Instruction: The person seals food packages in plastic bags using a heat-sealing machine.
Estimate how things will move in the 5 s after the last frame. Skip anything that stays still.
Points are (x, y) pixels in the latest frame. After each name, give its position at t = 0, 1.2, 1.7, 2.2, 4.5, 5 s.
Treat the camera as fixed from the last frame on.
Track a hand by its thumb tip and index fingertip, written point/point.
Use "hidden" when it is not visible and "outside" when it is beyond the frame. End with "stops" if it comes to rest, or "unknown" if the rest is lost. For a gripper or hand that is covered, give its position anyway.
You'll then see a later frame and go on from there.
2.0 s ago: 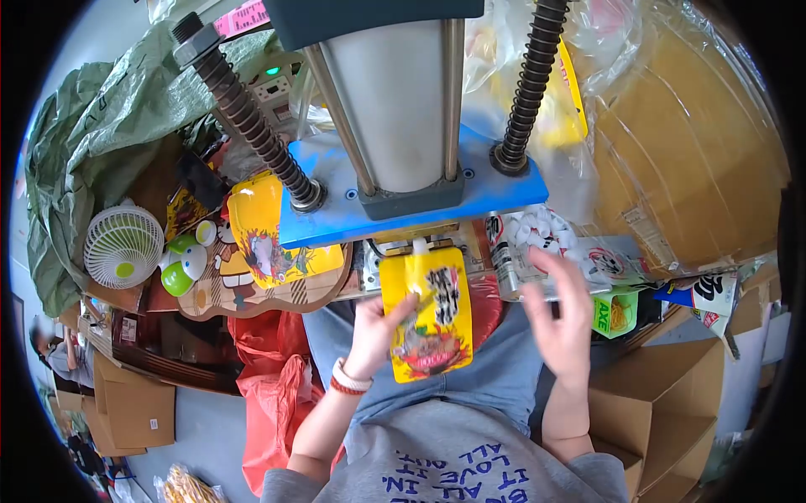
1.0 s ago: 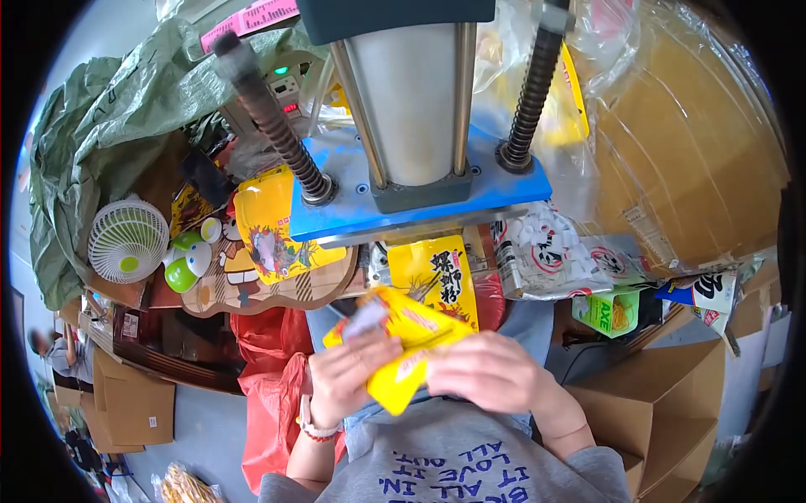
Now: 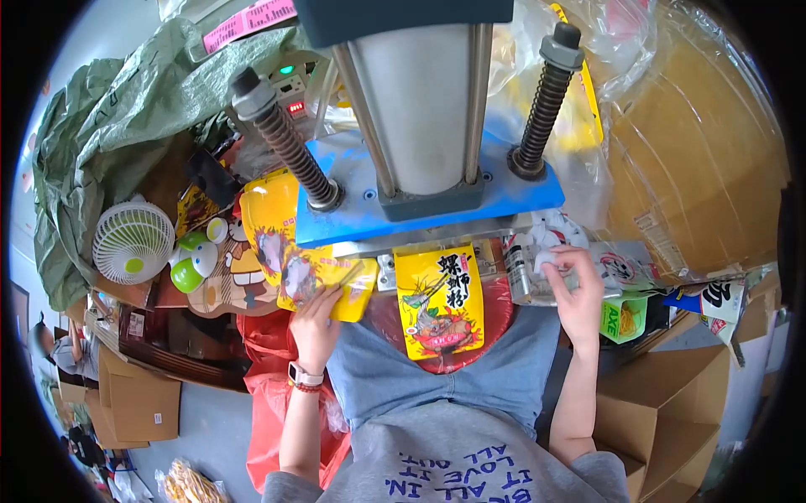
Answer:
yellow printed pouch: (325, 282) (443, 315) (441, 296) (441, 296) hidden hidden
yellow printed pouch: (273, 224) (273, 224) (286, 234) (402, 365) (441, 312) (441, 312)
white plastic spout: (545, 262) (436, 247) (436, 252) (436, 258) hidden hidden
left hand: (341, 311)/(337, 287) (425, 294)/(432, 293) (352, 285)/(322, 250) (380, 381)/(395, 366) unknown
right hand: (546, 272)/(553, 261) (524, 294)/(543, 255) (539, 308)/(547, 284) (447, 405)/(433, 387) unknown

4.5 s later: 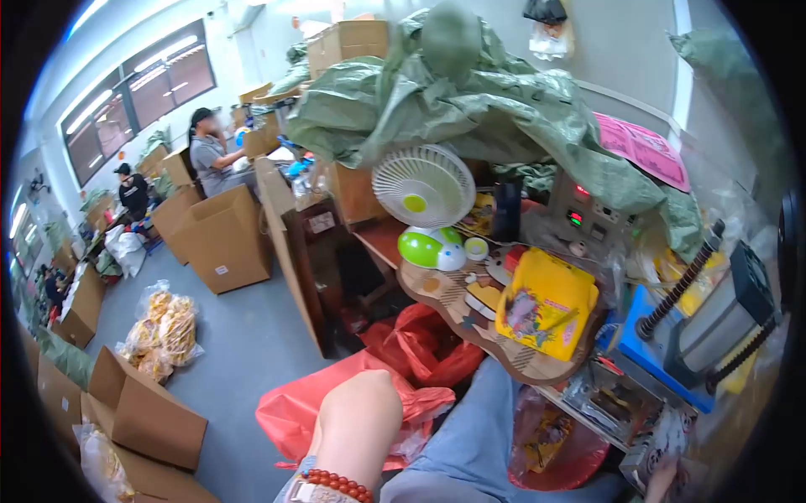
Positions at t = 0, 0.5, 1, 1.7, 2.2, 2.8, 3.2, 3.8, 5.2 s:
yellow printed pouch: (545, 304) (545, 304) (560, 313) (614, 438) (623, 428) (637, 424) (637, 424) hidden hidden
yellow printed pouch: hidden hidden hidden (593, 325) (593, 325) (565, 397) (596, 453) (602, 428) hidden
yellow printed pouch: hidden hidden hidden hidden hidden (564, 320) (564, 320) (564, 320) (625, 425)
white plastic spout: hidden hidden (657, 472) hidden hidden hidden (628, 432) hidden hidden
white plastic spout: hidden hidden hidden hidden hidden (642, 470) (614, 459) hidden hidden

